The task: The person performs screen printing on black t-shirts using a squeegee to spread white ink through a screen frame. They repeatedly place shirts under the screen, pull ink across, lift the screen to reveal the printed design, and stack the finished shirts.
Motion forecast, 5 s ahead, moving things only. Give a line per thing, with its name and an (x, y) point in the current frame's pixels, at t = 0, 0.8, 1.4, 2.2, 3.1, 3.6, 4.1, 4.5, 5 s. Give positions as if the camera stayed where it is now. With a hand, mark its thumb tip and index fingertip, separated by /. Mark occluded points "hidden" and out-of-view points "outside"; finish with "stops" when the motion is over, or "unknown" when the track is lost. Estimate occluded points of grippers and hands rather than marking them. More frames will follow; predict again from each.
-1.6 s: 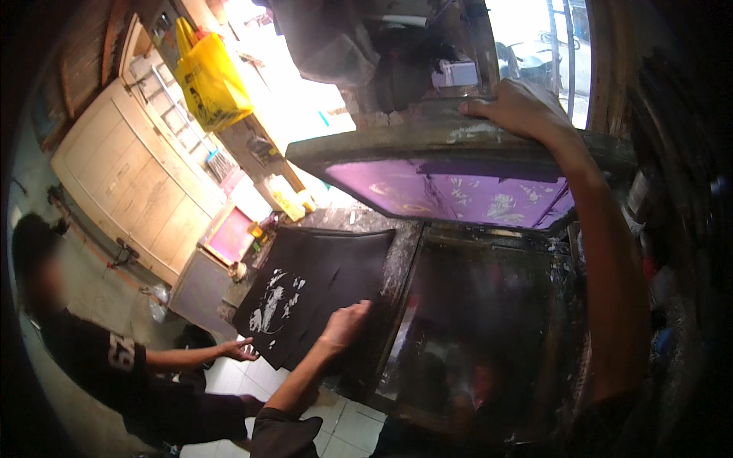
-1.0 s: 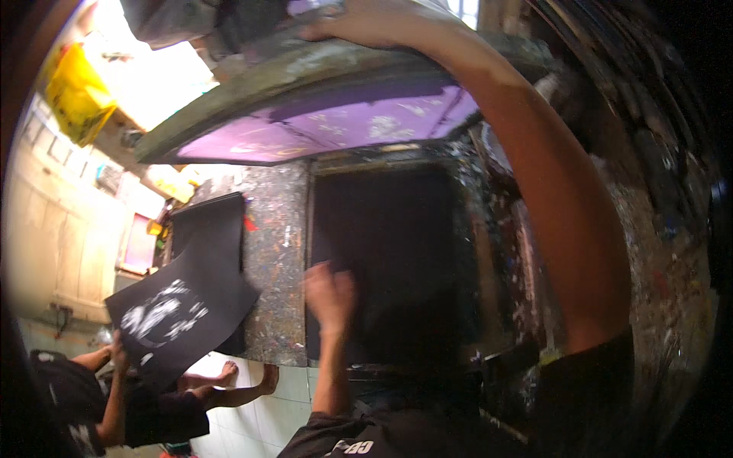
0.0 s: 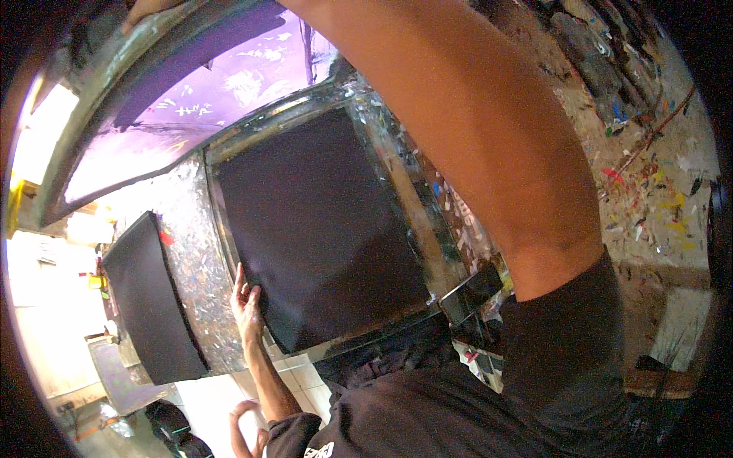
wooden screen frame with purple mesh: (200, 97) (187, 115) (231, 183) (280, 223) (224, 138) (205, 125) (285, 217) (299, 217) (297, 214)
wooden squeegee: hidden (133, 36) (194, 146) (290, 144) (196, 86) (202, 54) (328, 280) stops
black fabric piece: (321, 229) (321, 230) (304, 284) hidden (319, 246) (313, 234) hidden hidden hidden
left hand: (259, 288)/(241, 263) (259, 283)/(239, 258) (200, 295)/(180, 282) (270, 317)/(271, 323) (350, 329)/(344, 306) (352, 320)/(344, 298) (233, 313)/(240, 317) (258, 315)/(270, 323) (254, 317)/(263, 330)
right hand: (133, 32)/(152, 2) (128, 45)/(159, 7) (181, 157)/(200, 96) (280, 157)/(279, 148) (136, 154)/(204, 95) (121, 116)/(204, 59) (346, 193)/(371, 187) (429, 69)/(433, 68) (436, 80)/(435, 81)

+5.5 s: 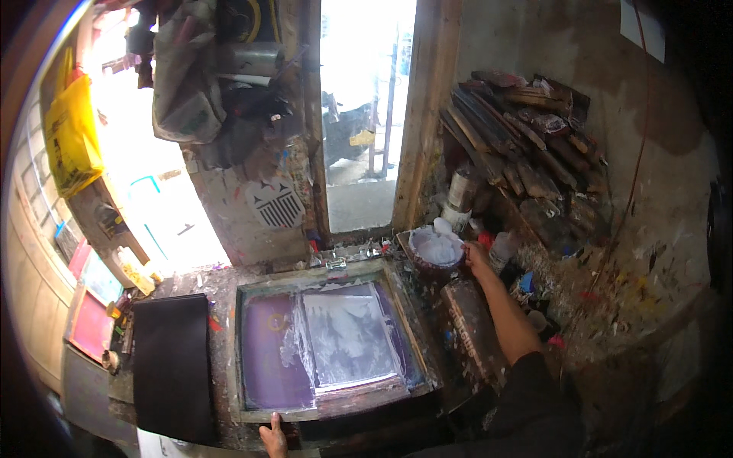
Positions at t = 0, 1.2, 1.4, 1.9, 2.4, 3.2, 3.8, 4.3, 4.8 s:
wooden squeegee: (361, 392) (359, 392) (360, 386) (336, 279) (366, 387) (335, 279) (333, 281) (361, 389) (354, 391)
ink-covered spoon: (451, 235) (437, 252) hidden hidden hidden hidden hidden hidden hidden
left hand: (274, 412)/(272, 427) (352, 422)/(341, 405) (337, 402)/(333, 386) (321, 284)/(311, 277) (345, 397)/(330, 386) (322, 287)/(310, 277) (321, 288)/(307, 279) (341, 397)/(324, 393) (298, 421)/(275, 410)
right hand: (465, 240)/(463, 247) (447, 259)/(449, 267) (418, 292)/(428, 285) (355, 275)/(360, 269) (399, 375)/(397, 372) (354, 285)/(361, 274) (352, 283)/(359, 272) (399, 382)/(395, 377) (351, 403)/(369, 387)

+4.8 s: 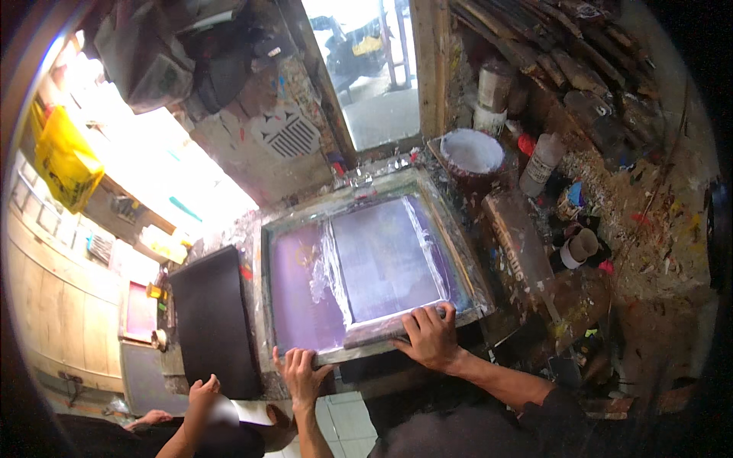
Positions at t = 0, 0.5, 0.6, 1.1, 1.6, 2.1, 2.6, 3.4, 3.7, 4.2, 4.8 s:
wooden screen frame with purple mesh: (361, 273) (314, 169) (318, 163) (310, 149) (299, 155) (321, 215) (361, 276) stops
wooden squeegee: (392, 326) (291, 115) (289, 110) (301, 76) (303, 119) (307, 169) (392, 313) (367, 206) (401, 309) (369, 217) (395, 328)
black fabric piece: hidden (391, 278) (392, 275) (269, 326) (262, 312) (262, 312) hidden hidden hidden hidden hidden
black fabric piece: hidden hidden hidden (399, 261) (395, 276) (391, 292) stops
left hand: (337, 363)/(313, 354) (320, 227)/(315, 220) (321, 227)/(318, 219) (159, 338)/(156, 339) (402, 370)/(386, 345) (351, 337)/(313, 311) (370, 363)/(354, 352) (352, 215)/(337, 209) (379, 315)/(363, 312) (362, 227)/(343, 219) (378, 352)/(352, 336)
right hand: (389, 341)/(407, 321) (288, 121)/(340, 106) (282, 113)/(338, 102) (264, 98)/(301, 69) (263, 73)/(280, 43) (315, 185)/(344, 145) (419, 312)/(429, 298) (392, 208)/(398, 196) (445, 301)/(439, 297) (394, 221)/(399, 207) (437, 325)/(435, 311)

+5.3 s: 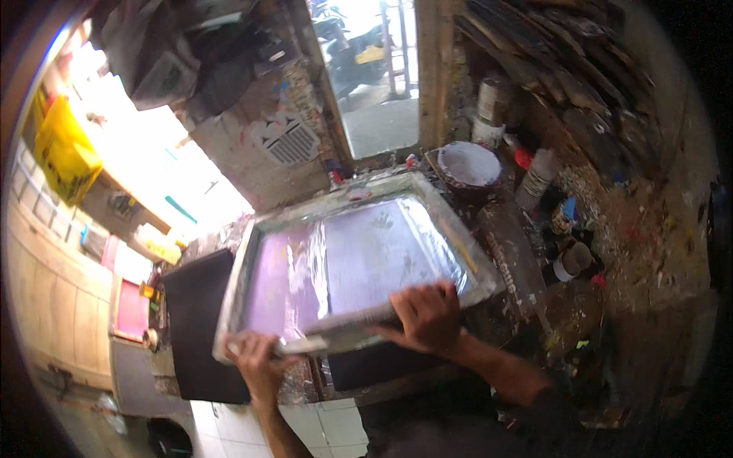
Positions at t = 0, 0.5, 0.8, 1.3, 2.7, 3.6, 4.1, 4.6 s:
wooden screen frame with purple mesh: (349, 269) (316, 171) (302, 161) (297, 166) (343, 275) (355, 288) stops
wooden squeegee: (372, 319) (289, 117) (292, 100) hidden (383, 309) (378, 272) (352, 213) (392, 328)
black fabric piece: (378, 366) (388, 288) (370, 284) (211, 338) stops
left hand: (307, 359)/(273, 340) (318, 232)/(315, 223) (279, 232)/(276, 230) (162, 382)/(149, 382) (341, 351)/(343, 353) (344, 371)/(342, 383) stops
right hand: (370, 327)/(397, 299) (287, 115)/(343, 104) (290, 98)/(346, 94) (276, 85)/(314, 74) (373, 326)/(380, 301) (370, 276)/(377, 267) (345, 222)/(351, 209) (389, 327)/(391, 326)

